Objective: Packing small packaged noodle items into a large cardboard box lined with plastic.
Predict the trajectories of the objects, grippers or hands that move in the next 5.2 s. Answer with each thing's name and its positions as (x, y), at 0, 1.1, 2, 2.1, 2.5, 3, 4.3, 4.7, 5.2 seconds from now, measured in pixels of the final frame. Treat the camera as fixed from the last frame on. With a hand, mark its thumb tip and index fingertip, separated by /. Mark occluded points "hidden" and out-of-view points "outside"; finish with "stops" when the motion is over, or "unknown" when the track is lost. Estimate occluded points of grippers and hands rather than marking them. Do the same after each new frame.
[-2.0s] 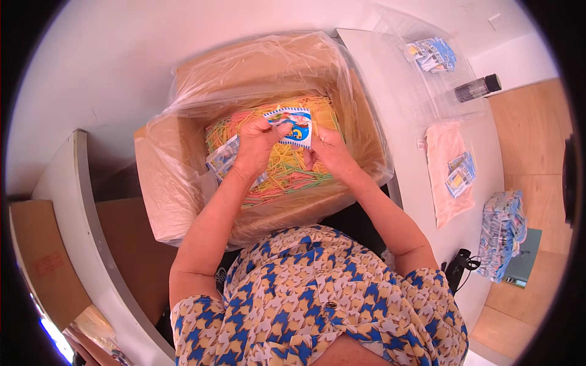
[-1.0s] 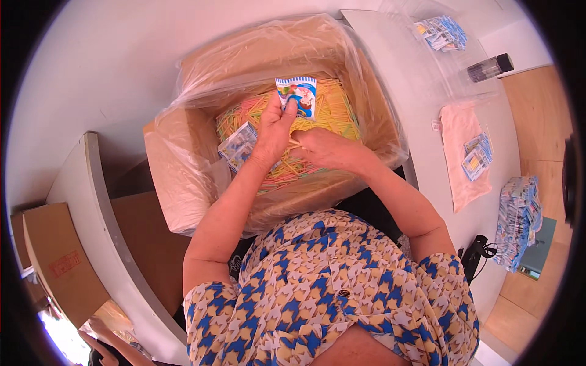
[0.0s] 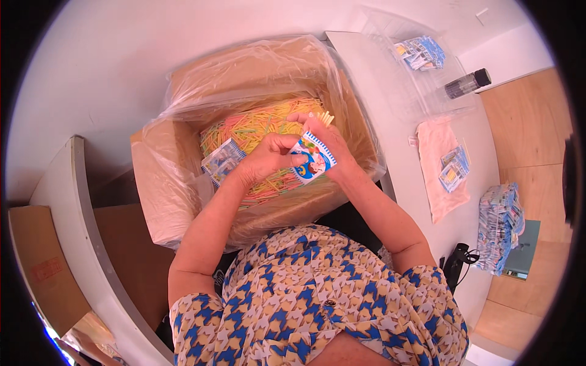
blue and white snack packet: (311, 157) (308, 168) (301, 141) (305, 137) (308, 140) (316, 137) hidden (450, 179) (450, 179)
blue and white snack packet: (223, 160) (223, 160) (223, 160) (223, 160) (223, 160) (223, 160) (233, 164) (256, 153) (269, 124)
bunch of yellow sticks: (323, 120) (314, 143) (348, 137) (342, 130) (323, 116) hidden hidden hidden hidden
left hand: (307, 162)/(315, 154) (308, 161)/(313, 156) (292, 141)/(295, 139) (294, 141)/(298, 138) (298, 144)/(303, 138) (291, 142)/(295, 136) (217, 154)/(215, 151) (241, 148)/(240, 148) (265, 122)/(270, 116)
right hand: (313, 116)/(295, 122) (294, 142)/(307, 137) (336, 118)/(345, 131) (330, 111)/(341, 124) (305, 113)/(320, 122) (327, 133)/(327, 122) (412, 130)/(411, 123) (273, 139)/(277, 129) (300, 120)/(300, 122)

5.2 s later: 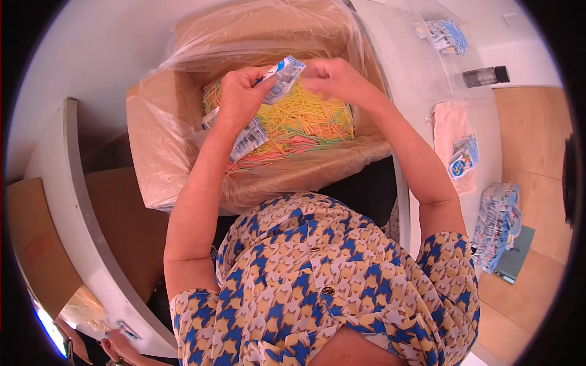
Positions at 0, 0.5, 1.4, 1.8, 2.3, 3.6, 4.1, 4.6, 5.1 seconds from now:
blue and white snack packet: (280, 80) (278, 75) (286, 91) (296, 96) (291, 95) (300, 98) (307, 100) (305, 96) (303, 94)
bunch of yellow sticks: hidden hidden (338, 83) (339, 75) (325, 77) (332, 84) (305, 80) (331, 71) (342, 69)
left hand: (275, 78)/(280, 73) (272, 74)/(281, 75) (281, 95)/(283, 93) (285, 102)/(286, 99) (283, 101)/(285, 96) (290, 104)/(293, 100) (293, 101)/(297, 98) (291, 93)/(297, 97) (290, 93)/(298, 92)
right hand: (313, 80)/(313, 82) (339, 105)/(335, 101) (339, 92)/(343, 93) (342, 69)/(341, 69) (326, 74)/(325, 73) (336, 77)/(334, 77) (321, 85)/(318, 76) (346, 64)/(343, 58) (363, 71)/(366, 66)

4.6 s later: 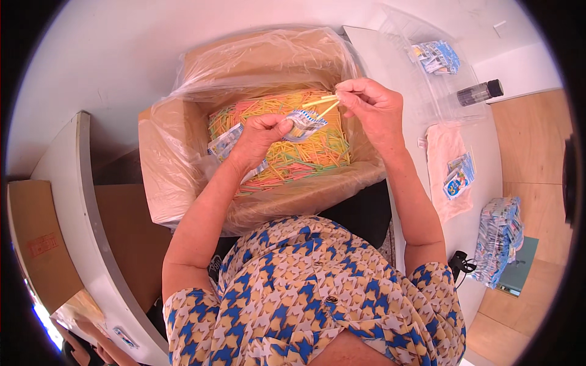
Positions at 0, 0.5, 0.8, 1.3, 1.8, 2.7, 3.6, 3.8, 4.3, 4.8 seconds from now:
blue and white snack packet: (303, 125) (301, 124) (302, 127) (308, 134) (303, 125) (440, 144) (456, 183) stops
blue and white snack packet: (225, 143) (225, 143) (225, 143) (225, 143) (225, 143) (225, 143) (284, 144) (305, 114) (298, 99) (294, 105)
bunch of yellow sticks: (325, 102) (334, 101) (329, 118) (328, 124) hidden hidden hidden hidden hidden hidden
left hand: (291, 123)/(297, 126) (289, 123)/(297, 122) (290, 126)/(296, 125) (293, 132)/(297, 128) (287, 122)/(295, 124) (265, 143)/(263, 129) (278, 132)/(281, 128) (296, 106)/(298, 105) (289, 98)/(293, 103) (290, 100)/(298, 101)
right hand: (338, 96)/(336, 90) (354, 102)/(356, 97) (349, 112)/(351, 108) (340, 114)/(341, 111) (317, 109)/(311, 100) (442, 139)/(441, 125) (301, 132)/(303, 116) (303, 101)/(306, 101) (334, 118)/(335, 117) (333, 119)/(331, 120)

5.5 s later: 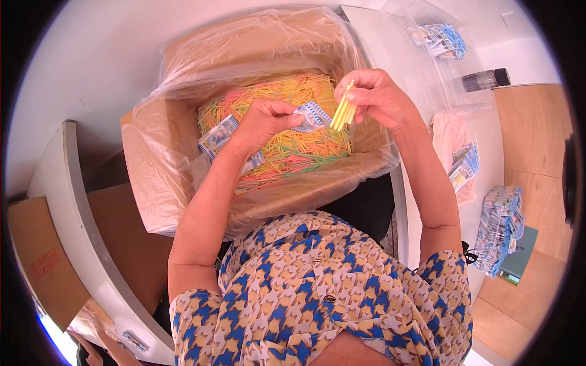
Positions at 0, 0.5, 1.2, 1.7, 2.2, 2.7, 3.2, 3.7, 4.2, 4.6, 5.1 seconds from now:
blue and white snack packet: (310, 117) (310, 127) (315, 113) (314, 112) (310, 117) (312, 121) (355, 129) (360, 136) (380, 139) (455, 177) (460, 183)
blue and white snack packet: (219, 137) (219, 137) (219, 137) (219, 137) (219, 137) (219, 137) (219, 137) (219, 137) (219, 137) (219, 137) (232, 144)
bunch of yellow sticks: (344, 108) (329, 110) (329, 101) (339, 95) hidden hidden hidden hidden hidden hidden hidden
left hand: (300, 120)/(304, 115) (304, 132)/(308, 128) (307, 113)/(316, 114) (305, 109)/(316, 107) (301, 112)/(312, 109) (305, 116)/(315, 114) (347, 118)/(355, 121) (351, 123)/(359, 126) (352, 118)/(356, 122) (225, 152)/(216, 128) (211, 128)/(212, 126)
right hand: (349, 93)/(342, 92) (328, 106)/(324, 101) (336, 111)/(325, 86) (352, 87)/(342, 65) (326, 107)/(318, 94) (330, 116)/(333, 97) (384, 113)/(387, 102) (395, 121)/(399, 120) (400, 137)/(403, 126) (466, 175)/(472, 167) (425, 130)/(426, 117)

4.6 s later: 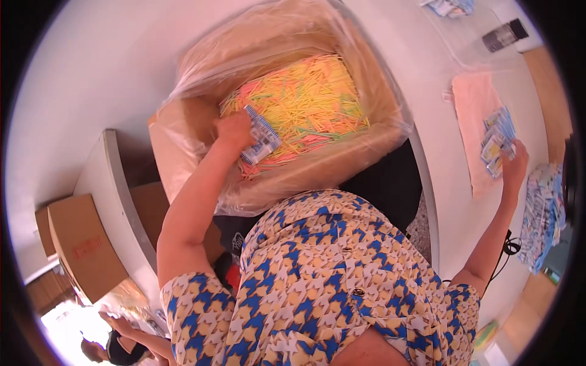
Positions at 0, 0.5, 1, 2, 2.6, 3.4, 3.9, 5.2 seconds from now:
blue and white snack packet: (260, 133) (256, 133) (293, 72) (297, 75) (313, 93) (319, 99) (325, 90) (499, 151)
blue and white snack packet: hidden hidden (234, 124) (234, 124) (234, 124) (234, 124) (234, 124) (256, 134)
left hand: (254, 142)/(242, 119) (237, 119)/(238, 117) (288, 73)/(294, 76) (294, 82)/(299, 83) (309, 104)/(312, 99) (315, 107)/(320, 102) (314, 99)/(320, 99) (243, 133)/(238, 124)
right hand: (508, 152)/(513, 142) (452, 93)/(450, 77) (318, 61)/(320, 63) (349, 74)/(349, 75) (345, 57)/(340, 60) (339, 64)/(338, 65) (336, 86)/(328, 64) (451, 105)/(449, 95)

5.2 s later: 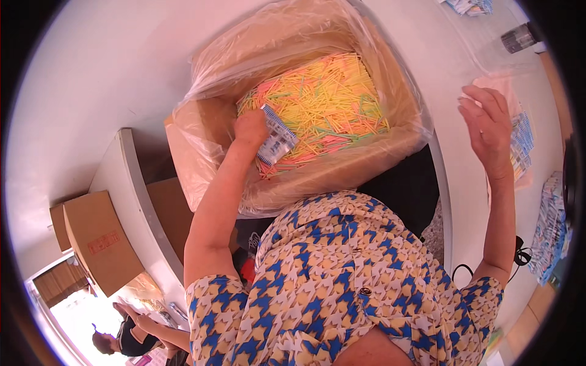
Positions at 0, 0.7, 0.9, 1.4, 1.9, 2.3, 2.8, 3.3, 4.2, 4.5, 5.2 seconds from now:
blue and white snack packet: (276, 133) (306, 80) (290, 78) (294, 75) (339, 115) (341, 119) (334, 92) (337, 94) (516, 164) (513, 172) (513, 172)
blue and white snack packet: hidden hidden (268, 131) (268, 131) (268, 131) (268, 131) (268, 131) (268, 131) (268, 131) (268, 131) (289, 121)
bunch of yellow sticks: hidden hidden hidden hidden (345, 81) (344, 77) (371, 90) (358, 78) hidden hidden hidden
left hand: (264, 130)/(259, 121) (307, 76)/(309, 80) (300, 71)/(304, 71) (307, 71)/(312, 69) (350, 111)/(357, 106) (351, 112)/(355, 109) (335, 97)/(339, 91) (339, 105)/(345, 99) (309, 98)/(311, 90) (281, 132)/(271, 114) (280, 113)/(280, 107)
right hand: (470, 109)/(467, 99) (327, 60)/(328, 61) (367, 70)/(368, 68) (378, 78)/(375, 78) (340, 84)/(344, 87) (324, 79)/(337, 79) (352, 65)/(366, 74) (340, 65)/(357, 71) (518, 157)/(523, 150) (520, 134)/(524, 120) (347, 113)/(343, 98)

